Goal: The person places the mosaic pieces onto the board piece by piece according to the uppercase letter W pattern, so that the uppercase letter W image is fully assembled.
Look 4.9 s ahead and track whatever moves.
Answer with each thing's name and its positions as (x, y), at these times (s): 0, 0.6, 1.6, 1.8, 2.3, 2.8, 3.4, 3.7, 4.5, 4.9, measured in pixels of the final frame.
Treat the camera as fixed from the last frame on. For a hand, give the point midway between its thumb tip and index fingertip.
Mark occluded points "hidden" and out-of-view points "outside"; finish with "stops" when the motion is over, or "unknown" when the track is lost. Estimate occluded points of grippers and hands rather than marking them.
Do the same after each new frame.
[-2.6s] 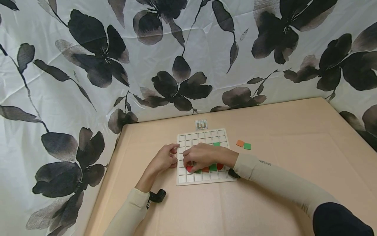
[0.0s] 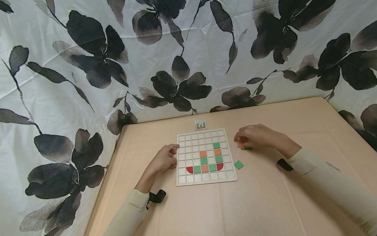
orange square tile: (240, 144) (240, 145) (213, 145) (207, 147) (193, 152) (189, 155) (189, 155) (187, 158) stops
right hand: (239, 146) (240, 147) (212, 146) (206, 148) (192, 153) (187, 155) (190, 154) (192, 154) (235, 164) (236, 170)

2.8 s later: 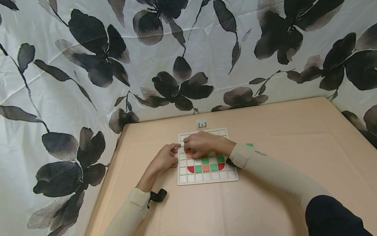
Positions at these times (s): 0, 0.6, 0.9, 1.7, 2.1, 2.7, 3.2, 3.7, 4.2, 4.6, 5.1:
green square tile: (240, 166) (240, 166) (240, 166) (240, 166) (239, 171) (242, 170) (238, 165) (218, 160) (197, 161) (188, 166) (188, 166)
right hand: (189, 155) (192, 154) (193, 154) (236, 166) (238, 171) (242, 171) (238, 166) (219, 161) (196, 163) (187, 167) (186, 167)

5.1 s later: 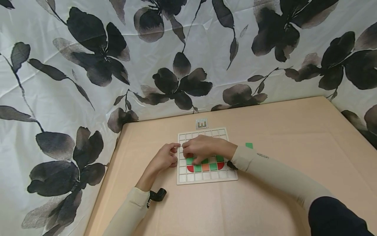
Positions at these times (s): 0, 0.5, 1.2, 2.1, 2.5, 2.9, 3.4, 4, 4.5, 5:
green square tile: (249, 146) (249, 146) hidden hidden (250, 144) (249, 143) (248, 145) (235, 141) (216, 140) (198, 143)
right hand: (189, 162) (189, 161) (198, 156) (242, 144) (249, 145) (250, 146) (249, 147) (235, 142) (215, 142) (197, 145)

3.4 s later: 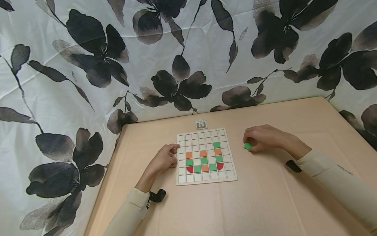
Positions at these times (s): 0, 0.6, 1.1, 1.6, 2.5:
green square tile: (247, 146) (234, 142) (215, 141) (197, 144) (188, 149)
right hand: (248, 148) (234, 143) (214, 143) (196, 147) (186, 151)

